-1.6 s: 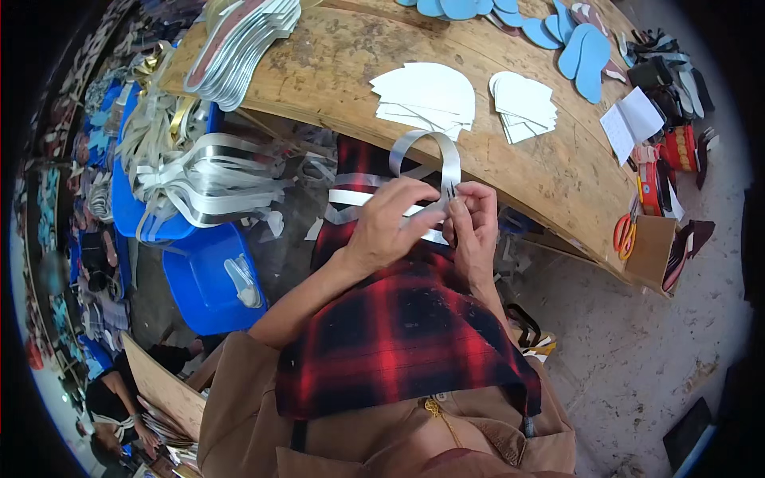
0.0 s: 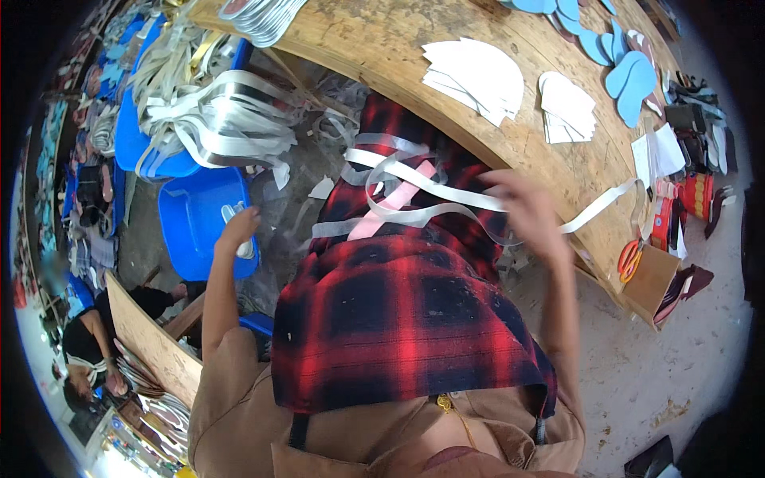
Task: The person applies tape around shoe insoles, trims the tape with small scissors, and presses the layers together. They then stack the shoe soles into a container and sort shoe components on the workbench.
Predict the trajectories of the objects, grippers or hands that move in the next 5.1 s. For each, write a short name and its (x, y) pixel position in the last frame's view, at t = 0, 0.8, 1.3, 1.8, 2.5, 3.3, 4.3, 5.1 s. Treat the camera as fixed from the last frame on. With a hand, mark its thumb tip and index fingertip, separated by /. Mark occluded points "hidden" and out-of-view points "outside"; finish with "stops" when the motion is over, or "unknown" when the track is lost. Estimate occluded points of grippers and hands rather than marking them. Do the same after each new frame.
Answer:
silver tape strip: (476, 200) (396, 152) (404, 124) (399, 181) (479, 207) (526, 208) (526, 216) (622, 237)
clear tape backing strip: (329, 228) (281, 243) hidden hidden hidden hidden hidden hidden
small black scissors: hidden hidden hidden hidden hidden (564, 206) (578, 207) (594, 178)
blue and maroon insole: hidden hidden hidden hidden outside outside outside (529, 134)
left hand: (259, 220)/(257, 213) (243, 210)/(241, 214) (394, 201)/(416, 168) (338, 95)/(366, 88) (489, 165)/(489, 163) (519, 175)/(522, 143) outside (529, 86)/(531, 101)
right hand: (495, 201)/(492, 185) (460, 156)/(463, 157) (447, 118)/(450, 145) (436, 194)/(439, 205) (508, 161)/(504, 167) (549, 189)/(549, 192) (575, 191)/(568, 191) (570, 153)/(564, 156)

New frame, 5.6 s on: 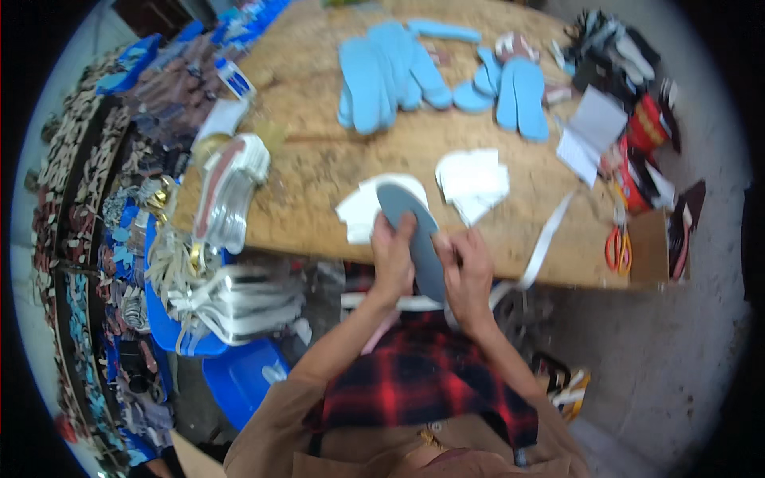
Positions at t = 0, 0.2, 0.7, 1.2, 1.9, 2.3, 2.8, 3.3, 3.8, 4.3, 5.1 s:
silver tape strip: (538, 251) (541, 256) (547, 251) (489, 258) (505, 243) (516, 248) (504, 231) (529, 269) (532, 231) (529, 260) (547, 241)
small black scissors: (459, 253) (498, 245) (579, 227) (510, 276) (532, 257) (537, 266) (521, 256) (549, 286) (526, 252) (525, 287) hidden
blue and maroon insole: (418, 239) (453, 237) (431, 267) (461, 310) (450, 308) (454, 317) (438, 286) (408, 293) (465, 252) (477, 288) (518, 293)
left hand: (411, 214)/(405, 208) (440, 218)/(429, 201) (441, 298)/(435, 286) (422, 347)/(439, 299) (455, 339)/(466, 288) (468, 281)/(467, 301) (477, 322)/(462, 252) (448, 315)/(452, 259) (504, 229)/(485, 191) (475, 204)/(477, 200) (482, 283)/(482, 285)
right hand: (443, 246)/(446, 241) (485, 225)/(491, 235) (565, 223)/(563, 227) (488, 273)/(481, 279) (516, 245)/(500, 253) (522, 259)/(503, 262) (508, 243)/(490, 231) (543, 265)/(525, 264) (510, 223)/(506, 212) (508, 270)/(496, 258) (517, 339)/(533, 253)

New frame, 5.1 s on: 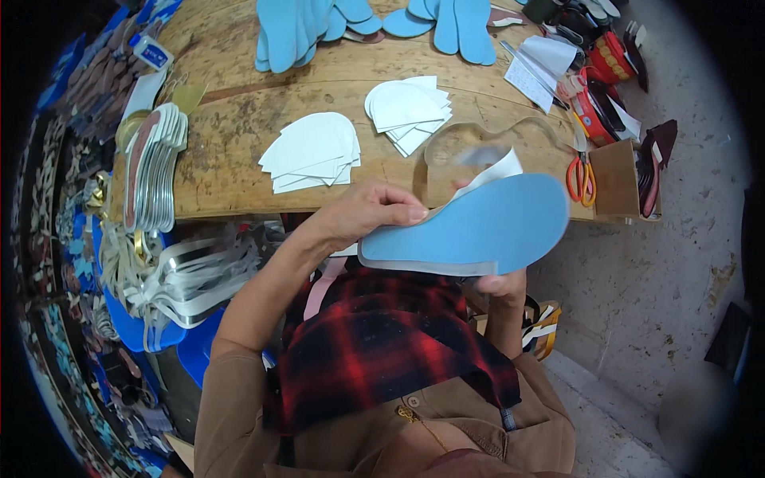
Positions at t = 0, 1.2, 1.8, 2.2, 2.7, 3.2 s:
silver tape strip: (500, 165) (503, 173) (506, 172) (458, 152) (442, 166) (458, 163)
small black scissors: hidden (529, 201) (539, 199) (454, 219) (421, 216) (448, 217)
blue and maroon insole: (469, 227) (450, 226) (457, 232) (375, 182) (388, 235) (374, 221)
left hand: (424, 218)/(427, 221) (439, 296)/(447, 204) (435, 294)/(455, 201) (351, 227)/(392, 198) (362, 307)/(388, 208) (349, 293)/(381, 215)
right hand: (472, 284)/(483, 179) (505, 183)/(495, 189) (513, 184)/(502, 185) (473, 193)/(439, 196) (424, 209)/(411, 207) (451, 191)/(444, 182)

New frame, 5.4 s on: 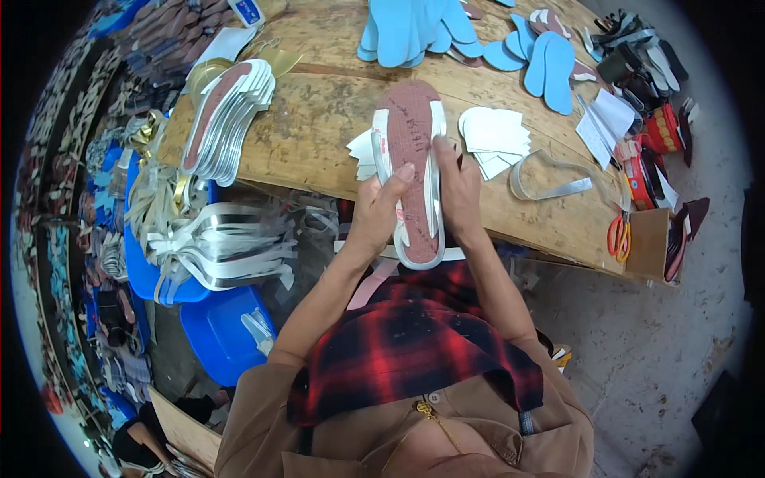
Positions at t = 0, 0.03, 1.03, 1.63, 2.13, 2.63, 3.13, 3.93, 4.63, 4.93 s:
silver tape strip: (538, 189) (538, 189) (538, 189) (538, 189) (538, 189) (538, 189) (538, 189) (546, 197) (584, 225) (576, 211)
small black scissors: (459, 160) (455, 170) (430, 144) (500, 189) (482, 215) (486, 200) (479, 203) (594, 195) (652, 294) (623, 268)
blue and maroon insole: (411, 173) (410, 174) (360, 204) (382, 205) (419, 226) (419, 227) (414, 233) (296, 115) (289, 128) (289, 128)
white toe cover piece: (365, 146) (365, 146) (407, 145) (448, 182) (431, 189) (423, 181) (425, 187) (306, 92) stops
blue and maroon insole: (392, 27) (392, 27) (392, 27) (392, 27) (392, 27) (392, 27) (392, 27) (392, 27) (405, 18) (407, 17)
left hand: (412, 167)/(431, 176) (408, 167)/(425, 173) (358, 193)/(380, 191) (377, 195)/(410, 204) (414, 232)/(431, 234) (411, 229)/(429, 232) (415, 225)/(419, 212) (305, 146)/(273, 114) (422, 57)/(384, 30) (418, 62)/(382, 25)
right hand: (443, 141)/(427, 164) (437, 153)/(424, 174) (418, 151)/(415, 142) (469, 183)/(462, 179) (484, 189)/(460, 191) (476, 188)/(453, 193) (464, 192)/(449, 193) (588, 189)/(591, 196) (667, 273)/(671, 264) (613, 257)/(617, 252)

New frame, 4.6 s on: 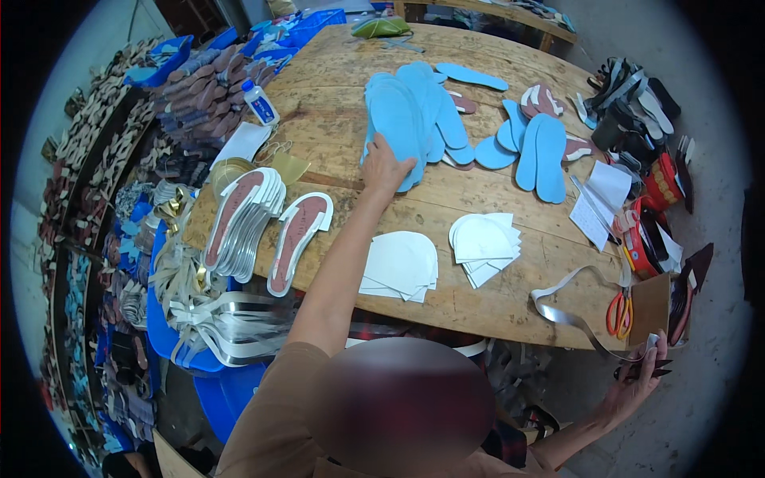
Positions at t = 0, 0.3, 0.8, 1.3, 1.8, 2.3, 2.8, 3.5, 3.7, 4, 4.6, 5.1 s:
silver tape strip: (568, 318) (558, 306) (550, 302) (545, 303) (542, 315) (540, 303) (557, 310) (523, 322) (504, 334) (512, 312) (533, 314) (534, 308)
small black scissors: (643, 370) (610, 351) (552, 328) (533, 320) (500, 318) (497, 310) (518, 307) (518, 340) (521, 350) (500, 354) (532, 332) (534, 324)
blue and maroon insole: (394, 125) (394, 127) (398, 135) (434, 213) (450, 302) (443, 291) (479, 341) (461, 364) (458, 369) (450, 366) (457, 368) (446, 367)
left hand: (414, 163)/(378, 138) (408, 170)/(374, 135) (403, 163)/(389, 151) (426, 210)/(442, 203) (447, 303)/(480, 300) (447, 299)/(457, 295) (468, 329)/(503, 284) (436, 399)/(451, 360) (434, 401)/(447, 360) (465, 386)/(466, 362) (466, 367)/(460, 349) (446, 384)/(444, 351)
right hand: (658, 347)/(664, 334) (599, 343)/(604, 337) (545, 324)/(542, 323) (518, 308)/(519, 301) (475, 307)/(472, 308) (473, 298)/(470, 298) (507, 300)/(501, 309) (498, 336)/(486, 331) (504, 347)/(486, 341) (510, 339)/(486, 327) (528, 322)/(511, 327) (520, 314)/(501, 306)

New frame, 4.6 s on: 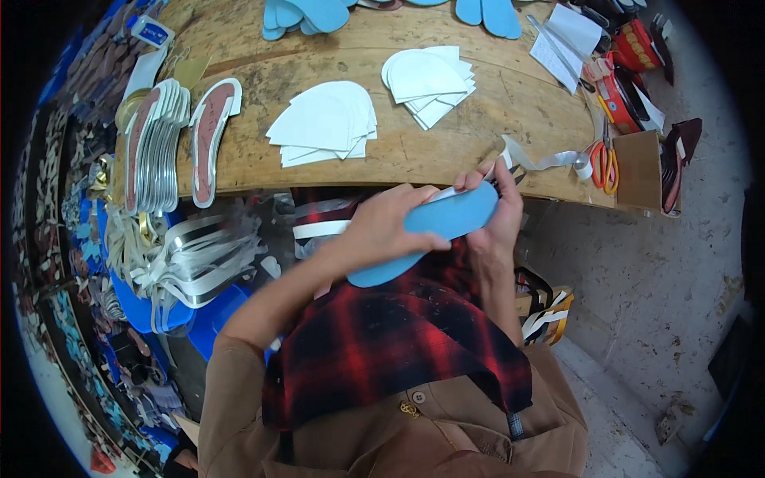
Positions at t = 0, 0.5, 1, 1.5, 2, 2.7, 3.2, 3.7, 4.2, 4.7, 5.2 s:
silver tape strip: (512, 153) (512, 142) (541, 164) (548, 146) (537, 161) (555, 128) (552, 134) (565, 133) (545, 137) (561, 118) (545, 134)
small black scissors: (514, 177) (515, 163) (546, 189) (534, 166) (523, 196) hidden hidden (512, 172) (478, 192) (524, 177) hidden
blue and maroon insole: (428, 229) (413, 229) (377, 216) (444, 164) (463, 195) (510, 207) (502, 206) (470, 177) (449, 202) (413, 177) (423, 228)
left hand: (439, 227)/(427, 205) (418, 253)/(408, 211) (430, 242)/(436, 172) (495, 141)/(470, 87) (461, 103)/(458, 100) (474, 190)/(471, 197) (484, 272)/(486, 175) (471, 236)/(476, 167) (420, 272)/(441, 170) (398, 254)/(419, 171) (410, 207)/(420, 213)
right hand: (507, 165)/(485, 172) (495, 151)/(468, 144) (538, 166)/(514, 166) (519, 136)/(506, 118) (503, 178)/(485, 163) (548, 265)/(520, 165) (521, 195)/(507, 158) (520, 157)/(505, 160) (487, 178)/(465, 176) (521, 155)/(505, 143) (452, 199)/(438, 190)

